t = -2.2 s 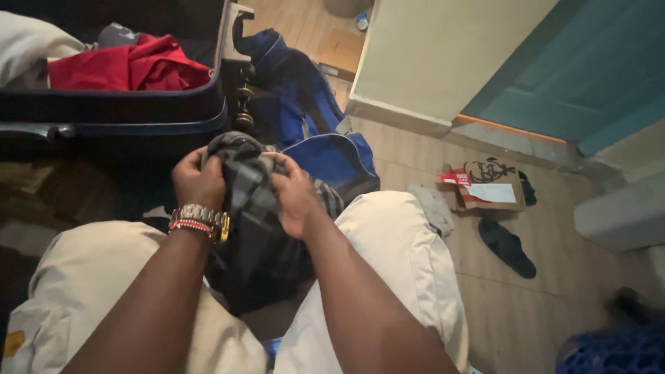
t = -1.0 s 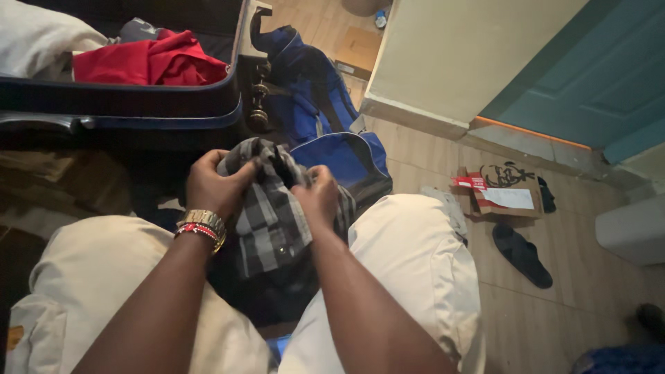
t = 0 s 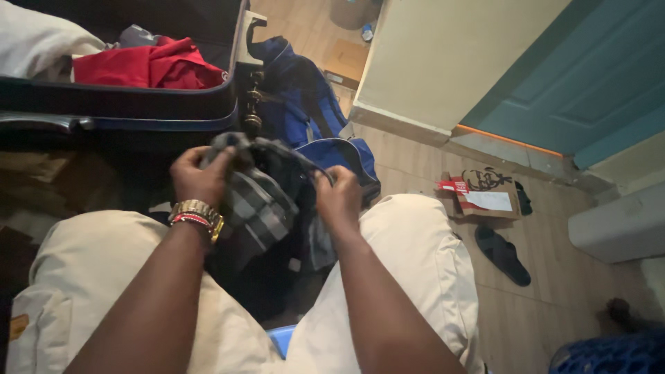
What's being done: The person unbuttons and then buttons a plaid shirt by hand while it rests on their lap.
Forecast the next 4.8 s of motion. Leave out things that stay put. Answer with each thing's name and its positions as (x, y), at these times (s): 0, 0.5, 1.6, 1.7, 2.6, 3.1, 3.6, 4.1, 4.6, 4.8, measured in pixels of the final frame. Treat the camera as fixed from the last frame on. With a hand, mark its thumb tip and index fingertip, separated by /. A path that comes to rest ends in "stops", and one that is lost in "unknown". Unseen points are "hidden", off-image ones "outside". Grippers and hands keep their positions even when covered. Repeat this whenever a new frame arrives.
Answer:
gray and black plaid shirt: (265, 208) (264, 227) (283, 190) (274, 195) (274, 192) (269, 193) (273, 203) (270, 192) (256, 192) (264, 215)
left hand: (234, 152)/(220, 153) (255, 155)/(254, 155) (265, 174)/(246, 180) (266, 185)/(251, 215) (239, 164)/(240, 162) (252, 173)/(249, 186) (265, 183)/(256, 216) (268, 208)/(274, 202) (266, 193)/(259, 174) (262, 167)/(261, 176)
right hand: (318, 176)/(320, 180) (254, 210)/(270, 173) (274, 171)/(278, 161) (280, 169)/(288, 158) (291, 166)/(300, 158) (291, 167)/(293, 173) (286, 172)/(292, 175) (289, 171)/(291, 160) (271, 171)/(268, 158) (267, 186)/(258, 164)

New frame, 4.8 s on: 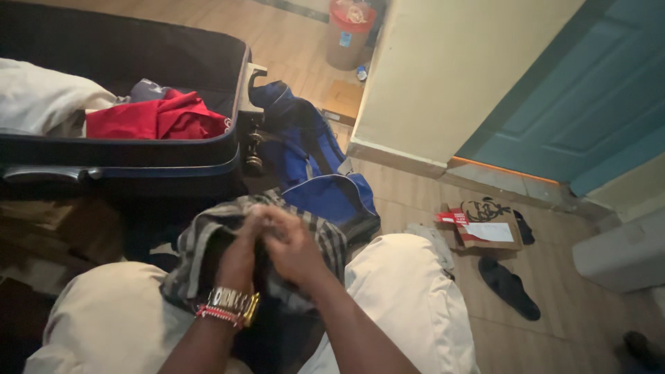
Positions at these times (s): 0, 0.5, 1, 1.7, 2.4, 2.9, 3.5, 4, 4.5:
gray and black plaid shirt: (262, 260) (260, 256) (272, 259) (272, 264) (272, 263) (268, 264) (275, 248) (274, 249) (285, 250)
left hand: (260, 213)/(259, 219) (241, 222)/(257, 242) (260, 218)/(281, 222) (271, 220)/(276, 222) (276, 228)/(266, 224) (254, 209)/(263, 216) (187, 205)/(197, 204) (231, 198)/(232, 195) (265, 212)/(273, 209)
right hand: (265, 232)/(256, 211) (273, 218)/(273, 213) (274, 221)/(278, 220) (282, 220)/(282, 221) (283, 218)/(283, 220) (274, 223)/(278, 208) (226, 298)/(235, 280) (307, 190)/(298, 194) (286, 205)/(287, 188)

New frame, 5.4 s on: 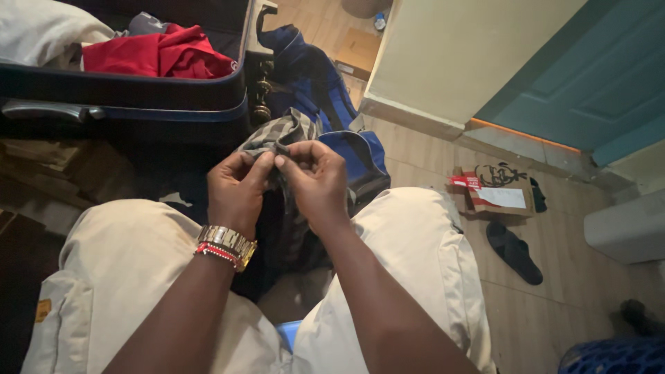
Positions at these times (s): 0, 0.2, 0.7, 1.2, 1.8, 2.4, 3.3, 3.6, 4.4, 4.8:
gray and black plaid shirt: (281, 203) (278, 203) (280, 202) (269, 202) (273, 211) (276, 185) (266, 189) (246, 187) (229, 211) (234, 216)
left hand: (270, 154)/(272, 161) (271, 158)/(272, 168) (274, 158)/(276, 166) (271, 154)/(278, 163) (261, 155)/(252, 176) (256, 152)/(260, 166) (280, 176)/(270, 180) (266, 151)/(263, 159) (238, 203)/(234, 208) (243, 217)/(238, 219)
right hand: (279, 156)/(283, 151) (277, 158)/(279, 152) (276, 156)/(279, 155) (279, 162)/(277, 158) (267, 173)/(267, 166) (264, 190)/(277, 145) (274, 164)/(264, 145) (316, 148)/(292, 141) (316, 173)/(297, 184) (312, 173)/(301, 168)

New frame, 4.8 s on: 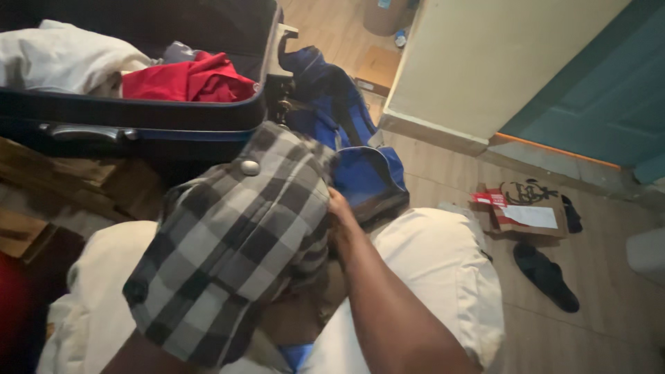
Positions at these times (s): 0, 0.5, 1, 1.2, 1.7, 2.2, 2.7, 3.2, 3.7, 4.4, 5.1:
gray and black plaid shirt: (241, 234) (277, 188) (312, 175) (310, 195) (297, 229) (276, 246) (283, 232) (288, 243) (304, 247) (298, 192) (279, 204)
left hand: (249, 235)/(245, 237) (281, 243)/(276, 242) (256, 260)/(251, 261) (244, 251)/(240, 253) (247, 148)/(262, 73) (244, 123)/(238, 124) (250, 129)/(244, 125) (261, 159)/(258, 139) (257, 213)/(251, 185) (229, 103)/(219, 79) (204, 126)/(190, 113)
right hand: (318, 190)/(308, 185) (338, 124)/(348, 91) (347, 121)/(347, 85) (336, 128)/(332, 92) (297, 219)/(279, 197) (287, 245)/(267, 226) (290, 169)/(331, 102) (288, 194)/(291, 118) (287, 179)/(299, 164) (337, 150)/(346, 77) (319, 156)/(331, 136)

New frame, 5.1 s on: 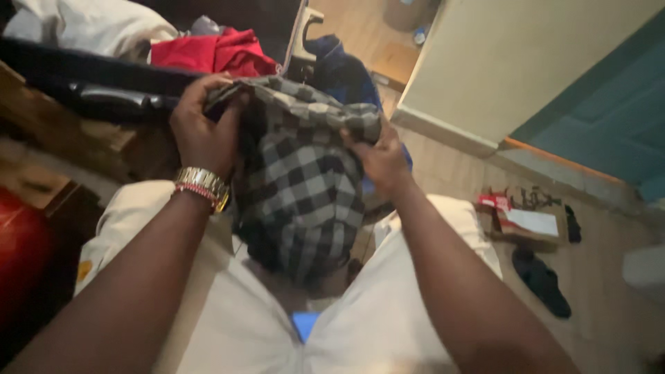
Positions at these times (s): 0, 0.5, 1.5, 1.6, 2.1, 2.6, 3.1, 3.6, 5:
gray and black plaid shirt: (301, 182) (302, 180) (286, 187) (286, 183) (296, 175) (296, 173) (293, 173) (303, 178) (280, 186)
left hand: (240, 100)/(230, 86) (260, 129)/(252, 119) (222, 129)/(225, 120) (220, 128)/(225, 119) (222, 124)/(222, 116) (230, 118)/(196, 63) (232, 119)/(198, 66) (294, 149)/(280, 117) (265, 147)/(261, 135)
right hand: (343, 141)/(356, 124) (348, 127)/(354, 113) (333, 211)/(328, 187) (339, 187)/(336, 167) (353, 152)/(347, 133) (353, 148)/(350, 131) (341, 146)/(335, 137) (351, 155)/(352, 134) (295, 205)/(309, 166)

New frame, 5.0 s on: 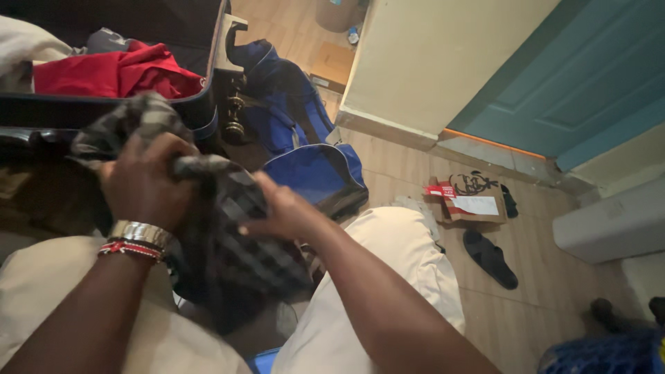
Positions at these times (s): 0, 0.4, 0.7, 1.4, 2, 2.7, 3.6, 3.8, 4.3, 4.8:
gray and black plaid shirt: (218, 208) (211, 192) (234, 191) (232, 194) (230, 192) (229, 226) (250, 199) (256, 205) (262, 180) (239, 233)
left hand: (194, 168)/(187, 156) (152, 143)/(124, 137) (176, 141)/(134, 128) (125, 130)/(132, 120) (136, 141)/(119, 104) (200, 188)/(200, 123) (215, 194)/(197, 165) (215, 203)/(206, 179) (188, 138)/(189, 143) (227, 163)/(220, 145)
right hand: (238, 226)/(250, 181) (271, 159)/(277, 150) (302, 144)/(319, 141) (313, 130)/(329, 139) (317, 127)/(336, 133) (216, 200)/(245, 107) (282, 137)/(282, 136) (303, 136)/(301, 126) (331, 121)/(345, 108) (218, 176)/(216, 130)

